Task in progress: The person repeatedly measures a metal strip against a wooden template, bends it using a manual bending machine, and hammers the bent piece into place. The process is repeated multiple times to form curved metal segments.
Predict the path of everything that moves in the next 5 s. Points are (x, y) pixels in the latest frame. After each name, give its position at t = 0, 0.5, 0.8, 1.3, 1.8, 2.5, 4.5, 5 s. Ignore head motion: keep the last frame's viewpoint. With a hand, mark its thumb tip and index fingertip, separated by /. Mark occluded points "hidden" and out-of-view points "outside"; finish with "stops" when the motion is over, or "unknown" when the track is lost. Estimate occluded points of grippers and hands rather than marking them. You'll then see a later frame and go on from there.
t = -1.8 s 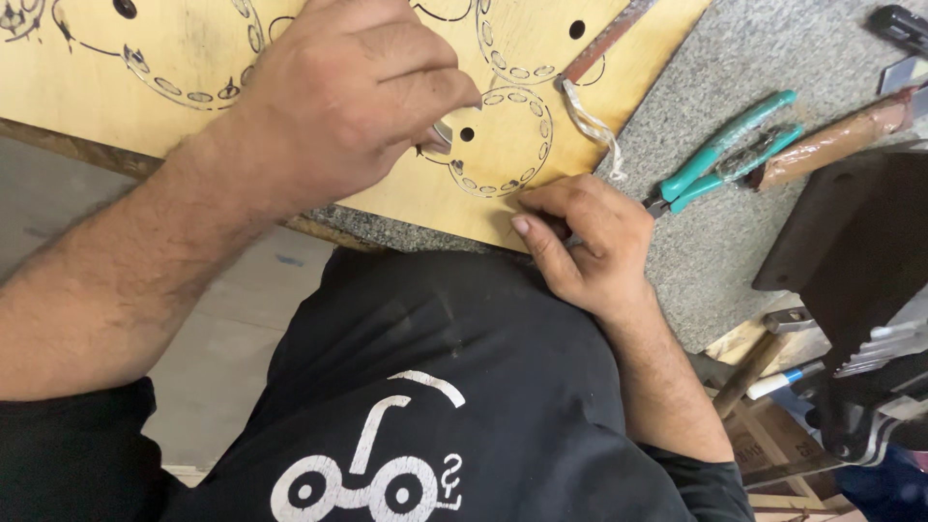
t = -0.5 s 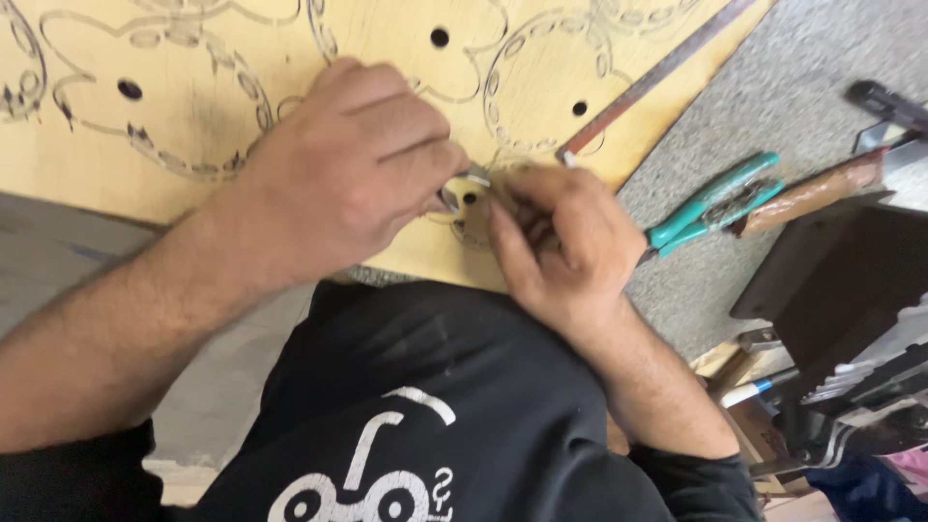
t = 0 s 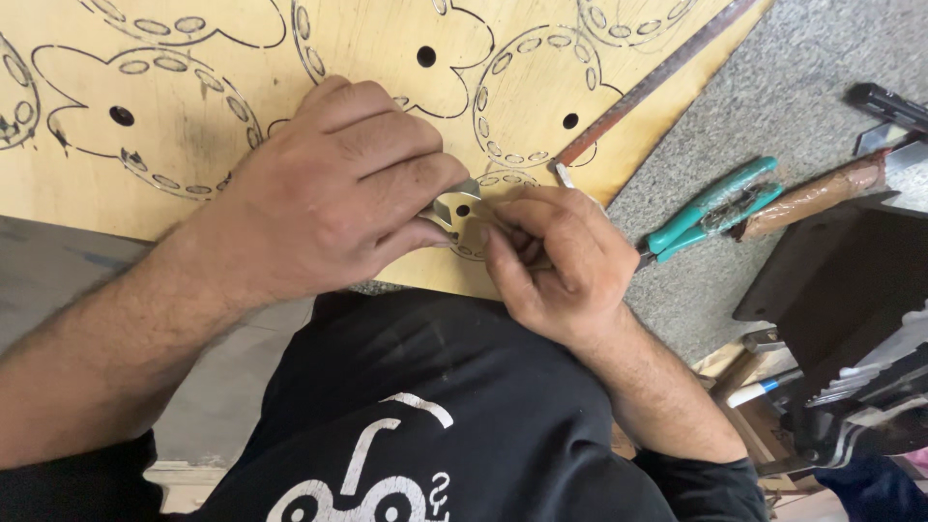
small curved metal strip: (450, 199) (467, 199) (464, 198) (466, 203) (642, 379) (717, 479) hidden hidden
wooden-handled hammer: (740, 368) (740, 368) (740, 368) (740, 368) (740, 368) (717, 353) (666, 454) (672, 460)
left hand: (440, 259)/(459, 180) (453, 226)/(467, 191) (447, 228)/(465, 190) (451, 256)/(475, 195) (605, 375)/(621, 359) (709, 482)/(736, 466) unknown
right hand: (493, 222)/(510, 204) (505, 209)/(526, 186) (497, 202)/(520, 184) (495, 209)/(507, 211) (654, 381)/(685, 407) (700, 363)/(719, 372) (641, 444)/(662, 458) (644, 446)/(663, 461)

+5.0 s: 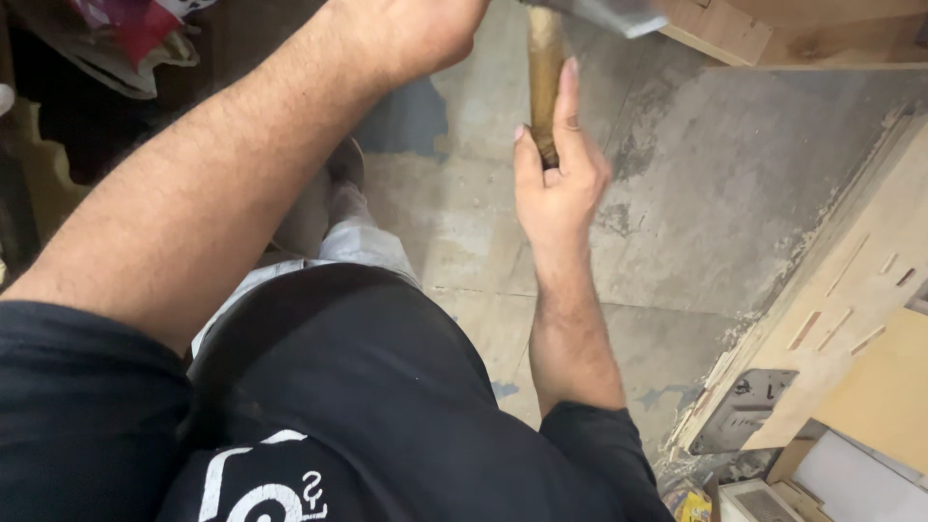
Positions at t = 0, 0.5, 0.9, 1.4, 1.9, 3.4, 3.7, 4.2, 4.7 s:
small curved metal strip: hidden hidden (400, 132) outside (27, 481) (40, 467) (36, 470) (36, 468) (24, 488)
wooden-handled hammer: (545, 75) (584, 103) (579, 142) (225, 47) hidden (37, 180) stops
right hand: (530, 136)/(581, 74) (544, 149)/(615, 94) (506, 195)/(558, 121) (215, 128)/(190, 73) outside (68, 449)/(56, 451) (68, 448)/(56, 450) (67, 450)/(54, 452) (19, 472)/outside

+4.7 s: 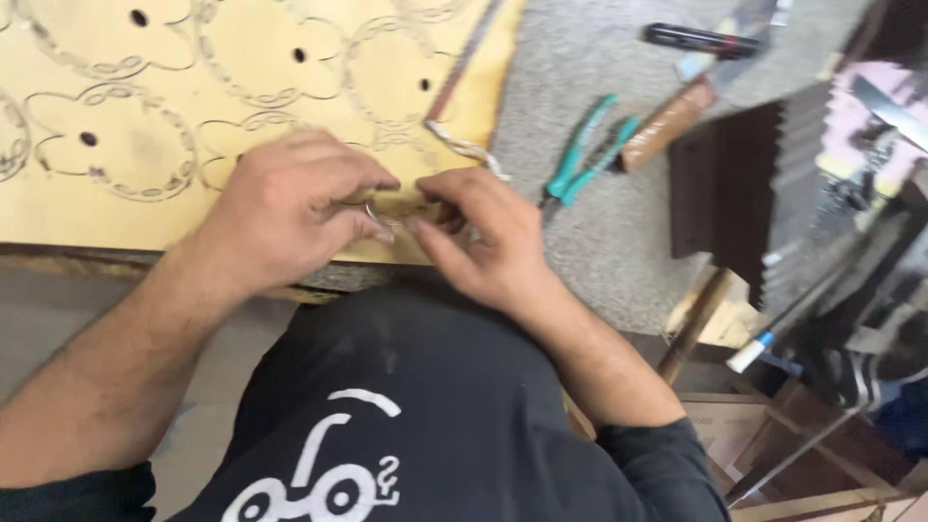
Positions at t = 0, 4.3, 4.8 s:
wooden-handled hammer: (699, 316) (775, 405) (759, 390)
right hand: (420, 220)/(426, 187) (768, 448)/(803, 415) (764, 438)/(787, 403)

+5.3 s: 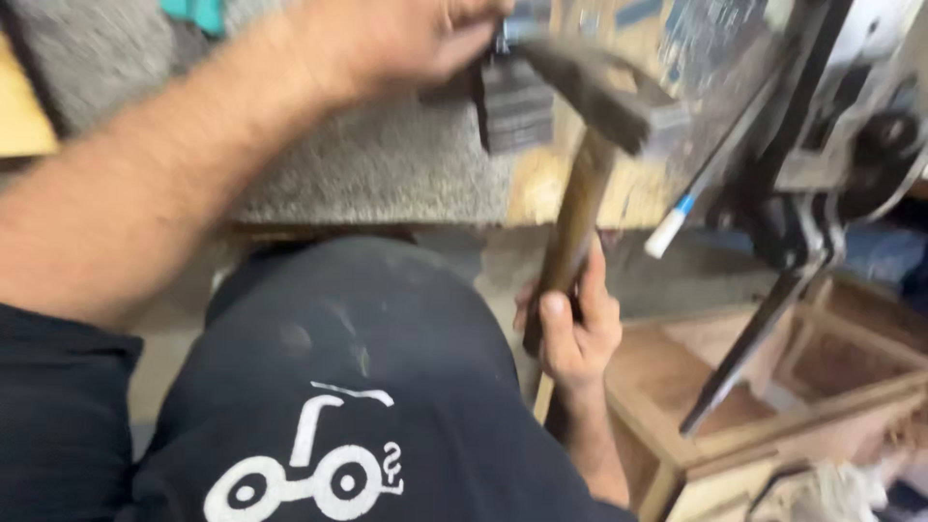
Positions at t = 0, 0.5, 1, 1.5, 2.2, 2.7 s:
small curved metal strip: (516, 29) (68, 89) outside outside outside outside
wooden-handled hammer: (583, 196) (559, 157) (606, 143) stops
left hand: (504, 32)/(504, 16) (23, 66)/(13, 70) outside outside outside outside
right hand: (564, 293)/(606, 234) (538, 213)/(569, 173) (176, 137)/(163, 108) outside outside outside

